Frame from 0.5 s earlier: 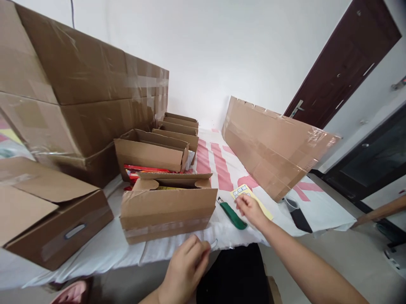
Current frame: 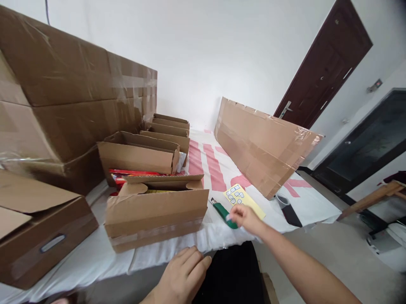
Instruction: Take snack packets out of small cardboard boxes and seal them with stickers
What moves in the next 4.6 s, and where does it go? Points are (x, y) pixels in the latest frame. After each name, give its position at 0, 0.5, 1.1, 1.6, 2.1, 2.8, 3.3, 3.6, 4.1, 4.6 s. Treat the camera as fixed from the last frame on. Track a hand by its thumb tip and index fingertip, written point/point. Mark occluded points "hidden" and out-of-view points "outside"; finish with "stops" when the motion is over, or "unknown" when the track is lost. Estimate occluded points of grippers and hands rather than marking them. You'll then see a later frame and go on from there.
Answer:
open small cardboard box: (157, 212) (157, 212) (164, 213) (165, 215) (168, 216) (159, 211) (174, 213) stops
yellow snack box: hidden hidden hidden (169, 206) (168, 204) (191, 155) (185, 142) (177, 138) (224, 220) (178, 223)
small blue-edged white sticker: (228, 217) (246, 196) hidden hidden hidden hidden hidden hidden hidden hidden
left hand: (203, 264)/(211, 263) (201, 269)/(211, 269) (132, 217)/(109, 201) (131, 234)/(139, 224) (132, 232)/(140, 224) (117, 219)/(117, 202) (182, 147)/(171, 129) (177, 139)/(166, 130) (163, 253)/(174, 233) (144, 245)/(151, 220)
right hand: (228, 217)/(230, 219) (245, 199)/(247, 195) (199, 233)/(206, 199) (183, 195)/(176, 201) (182, 207)/(177, 202) (202, 146)/(198, 139) (184, 136)/(187, 122) (196, 143)/(206, 127) (235, 220)/(225, 205) (190, 231)/(192, 212)

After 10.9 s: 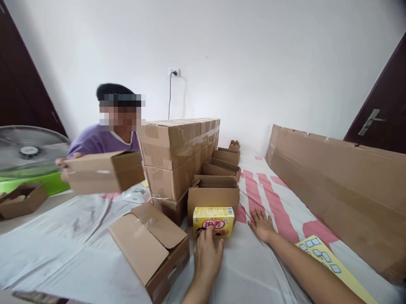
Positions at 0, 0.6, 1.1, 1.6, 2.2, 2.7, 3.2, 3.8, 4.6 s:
taped small cardboard box: (150, 247) (150, 247) (179, 242) (248, 276) (252, 276) (253, 276) (254, 273) stops
green utility knife: hidden outside outside outside (312, 261) (238, 284) (258, 269) (318, 256) (269, 263)
left hand: (218, 241)/(215, 227) outside (174, 295)/(177, 288) (192, 239)/(218, 223) outside/(225, 242) (231, 272)/(227, 230) (232, 273)/(232, 240) (230, 269)/(229, 237) (234, 276)/(237, 266)

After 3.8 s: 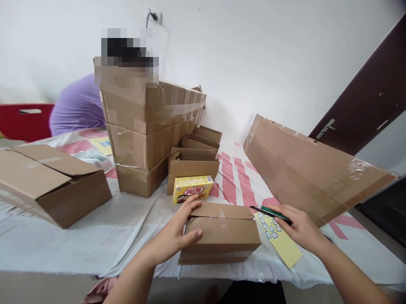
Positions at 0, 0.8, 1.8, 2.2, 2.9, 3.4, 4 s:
green utility knife: (273, 214) (236, 218) (265, 210) (262, 254) stops
left hand: (201, 228)/(203, 205) (203, 233)/(207, 226) (203, 231)/(211, 211) (203, 232)/(210, 216) stops
right hand: (276, 219)/(266, 209) (254, 221)/(240, 216) (266, 217)/(261, 206) (252, 229)/(248, 225) (232, 207)/(228, 206) (231, 204)/(229, 204) (226, 218)/(222, 223)

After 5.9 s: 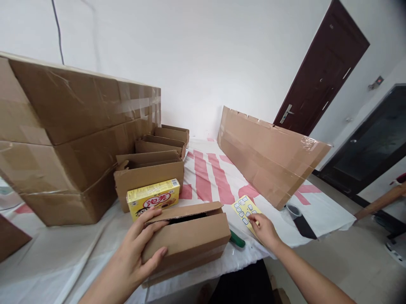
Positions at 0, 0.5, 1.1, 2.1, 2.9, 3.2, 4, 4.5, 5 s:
taped small cardboard box: (187, 240) (188, 239) (188, 239) (188, 239) (192, 239) (190, 240) (195, 236) stops
left hand: (163, 244)/(168, 225) (162, 246)/(168, 226) (162, 246)/(168, 227) (162, 246)/(167, 227) (133, 235)/(146, 232) (131, 234)/(142, 231) (145, 246)/(143, 242) (142, 253)/(142, 242) (143, 247)/(144, 240)
right hand: (252, 220)/(247, 218) (242, 203)/(244, 201) (239, 208)/(241, 204) (240, 209)/(241, 207) (238, 208)/(236, 211) (228, 231)/(224, 215) (219, 239)/(215, 216) stops

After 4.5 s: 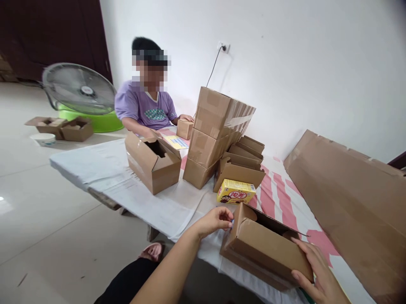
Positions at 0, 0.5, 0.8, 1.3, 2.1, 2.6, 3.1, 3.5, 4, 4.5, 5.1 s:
taped small cardboard box: (266, 246) (266, 246) (266, 248) (266, 246) (265, 246) (264, 245) (264, 247) (264, 243) (259, 235) stops
small blue-edged white sticker: (232, 224) (231, 222) (232, 223) (231, 225) (231, 225) (231, 223) (232, 224) (219, 217) outside outside outside
left hand: (236, 228)/(232, 220) (236, 225)/(232, 219) (236, 227)/(232, 221) (237, 227)/(232, 221) (234, 223)/(232, 221) (226, 216)/(224, 216) (231, 225)/(231, 222) (221, 218)/(211, 215) outside outside outside
right hand: (294, 267)/(293, 241) (295, 267)/(293, 241) (294, 267)/(294, 242) (292, 268)/(293, 240) (292, 267)/(292, 240) (292, 266)/(293, 240) (292, 266)/(293, 240) (288, 260)/(289, 235) outside/(327, 295) outside outside

